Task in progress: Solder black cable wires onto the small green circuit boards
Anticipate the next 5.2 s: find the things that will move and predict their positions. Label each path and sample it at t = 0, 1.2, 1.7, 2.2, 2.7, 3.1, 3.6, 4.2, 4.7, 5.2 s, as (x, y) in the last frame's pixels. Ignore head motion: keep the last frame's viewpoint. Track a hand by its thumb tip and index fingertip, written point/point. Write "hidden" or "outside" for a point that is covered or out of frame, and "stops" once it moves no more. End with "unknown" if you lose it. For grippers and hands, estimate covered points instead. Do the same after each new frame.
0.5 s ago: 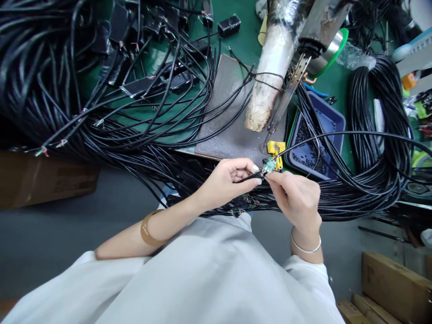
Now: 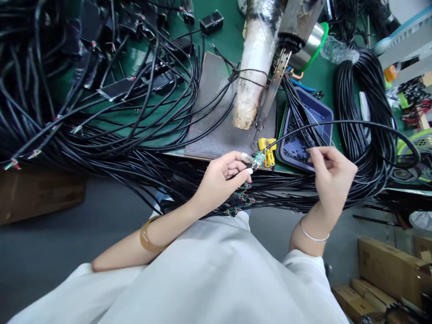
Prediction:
small green circuit board with black lead: (259, 159) (253, 157) (256, 157) (255, 157) (256, 161) (257, 162) (258, 161) (257, 163) (256, 162) (259, 148)
black cable with stripped wire ends: (240, 169) (235, 171) (235, 172) (234, 173) (235, 174) (237, 176) (238, 177) (233, 177) (230, 166) (231, 153)
thin silver solder wire: (305, 121) (287, 144) (285, 129) (283, 128) (286, 127) (285, 128) (285, 127) (293, 130) (294, 129) (288, 121)
left hand: (253, 171)/(251, 167) (250, 169)/(244, 170) (251, 172)/(247, 172) (248, 173)/(246, 174) (246, 174)/(245, 178) (246, 175)/(248, 180) (246, 176)/(247, 181) (251, 176)/(252, 170) (248, 165)/(249, 171) (250, 151)/(255, 152)
right hand: (312, 151)/(307, 155) (274, 173)/(276, 174) (265, 169)/(262, 169) (261, 170)/(258, 170) (266, 168)/(263, 162) (263, 168)/(259, 171) (263, 170)/(259, 169) (294, 174)/(298, 164) (286, 175)/(291, 161) (264, 161)/(265, 161)

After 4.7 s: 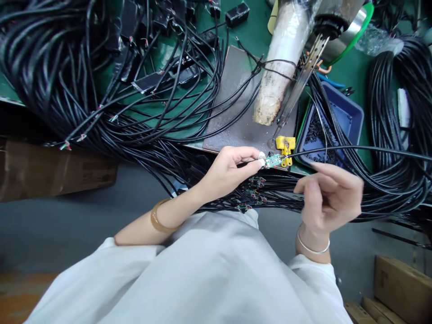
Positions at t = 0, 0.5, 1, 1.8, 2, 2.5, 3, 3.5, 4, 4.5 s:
small green circuit board with black lead: (273, 161) (277, 146) (278, 144) (276, 152) (276, 149) (279, 145) (278, 148) (276, 149) (277, 145) (281, 147)
black cable with stripped wire ends: (246, 163) (248, 149) (249, 148) (250, 156) (248, 153) (249, 151) (251, 155) (250, 152) (251, 150) (252, 149)
thin silver solder wire: (321, 128) (313, 118) (316, 115) (314, 117) (313, 117) (315, 112) (316, 117) (318, 119) (320, 116) (327, 117)
left hand: (264, 163)/(265, 170) (268, 149)/(273, 150) (266, 148)/(272, 146) (264, 158)/(268, 153) (265, 152)/(268, 154) (269, 149)/(269, 153) (267, 159)/(268, 152) (268, 155)/(269, 151) (268, 149)/(268, 150) (273, 148)/(269, 151)
right hand: (306, 177)/(314, 162) (282, 160)/(284, 160) (283, 154)/(281, 153) (281, 158)/(282, 157) (279, 157)/(281, 157) (280, 156)/(282, 157) (283, 155)/(283, 157) (281, 156)/(279, 158) (278, 152)/(278, 154) (283, 156)/(285, 159)

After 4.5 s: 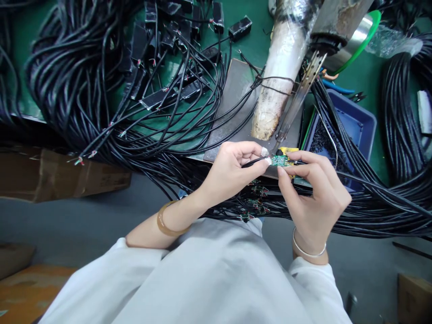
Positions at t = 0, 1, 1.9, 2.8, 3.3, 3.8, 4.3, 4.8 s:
small green circuit board with black lead: (280, 161) (274, 165) (275, 163) (266, 234) hidden hidden hidden hidden
black cable with stripped wire ends: (251, 162) (248, 164) (249, 163) (248, 237) (234, 235) stops
small bunch of black cables: (196, 140) (196, 140) (196, 140) (196, 140) (196, 131) (121, 72) (163, 78) (207, 127)
thin silver solder wire: (329, 132) (327, 138) (312, 131) (337, 180) (328, 144) (324, 146) (332, 143) (336, 141)
left hand: (272, 162)/(268, 165) (264, 166)/(268, 166) (267, 164)/(266, 167) (257, 232)/(252, 236) (198, 129)/(187, 105) (143, 87)/(138, 108) (175, 100)/(174, 109) (214, 143)/(211, 125)
right hand: (283, 171)/(284, 175) (290, 181)/(291, 175) (277, 170)/(279, 174) (329, 223)/(329, 231) (301, 177)/(306, 177) (307, 177)/(314, 179) (321, 181)/(331, 184) (320, 184)/(331, 186)

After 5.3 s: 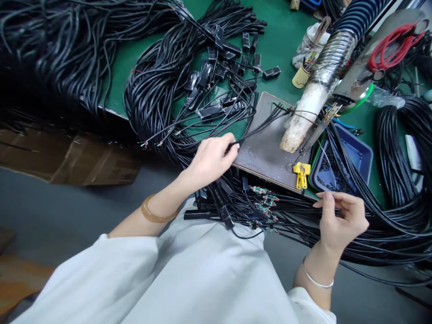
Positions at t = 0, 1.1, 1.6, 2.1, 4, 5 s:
small green circuit board with black lead: hidden hidden hidden hidden (294, 188) (288, 182)
black cable with stripped wire ends: (236, 143) (242, 145) (256, 164) (273, 186) (260, 181) (268, 181)
thin silver solder wire: (343, 162) (329, 164) (349, 166) (372, 168) (373, 180) hidden
left hand: (235, 145)/(231, 151) (244, 149)/(238, 155) unknown

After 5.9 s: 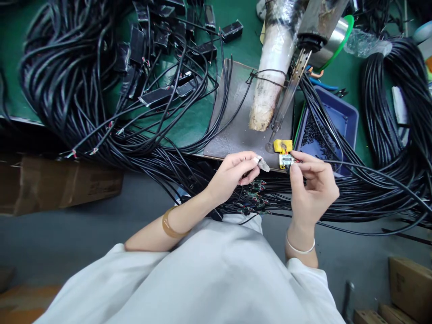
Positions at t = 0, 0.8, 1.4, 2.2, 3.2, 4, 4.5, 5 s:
small green circuit board with black lead: (286, 161) (273, 152) (276, 144) (276, 144) (271, 148) (294, 165) (275, 166) (277, 162)
black cable with stripped wire ends: (247, 171) (245, 156) (246, 149) (245, 149) (245, 153) (245, 171) (246, 170) (247, 168)
thin silver solder wire: (322, 137) (309, 128) (318, 125) (315, 123) (307, 124) (310, 127) (306, 129) (310, 127)
left hand: (263, 161)/(264, 168) (264, 158)/(262, 167) (264, 149)/(266, 156) (265, 147)/(265, 157) (260, 152)/(263, 160) (263, 177)/(263, 171) (261, 172)/(259, 169) (262, 167)/(258, 173)
right hand: (289, 167)/(293, 168) (275, 165)/(278, 169) (275, 157)/(278, 161) (273, 157)/(275, 159) (272, 160)/(274, 164) (297, 163)/(305, 169) (279, 169)/(284, 173) (283, 165)/(287, 169)

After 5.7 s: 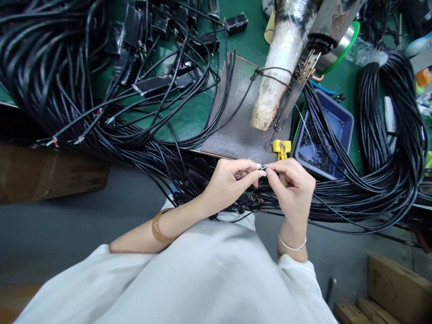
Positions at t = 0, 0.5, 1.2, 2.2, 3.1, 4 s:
small green circuit board with black lead: (270, 168) (267, 172) (269, 172) (266, 172) (269, 167) (265, 177)
black cable with stripped wire ends: (248, 172) (250, 177) (252, 176) (245, 175) (242, 172) (240, 182)
thin silver solder wire: (305, 131) (309, 129) (310, 130) (301, 134) (317, 138) (308, 139)
left hand: (265, 172)/(261, 181) (262, 174)/(264, 177) (265, 177)/(262, 179) (261, 173)/(260, 165) (260, 169)/(260, 169) (263, 178)/(260, 184)
right hand: (268, 171)/(265, 168) (268, 176)/(263, 171) (267, 176)/(267, 173) (266, 174)/(267, 174) (275, 173)/(277, 172) (270, 184)/(273, 186)

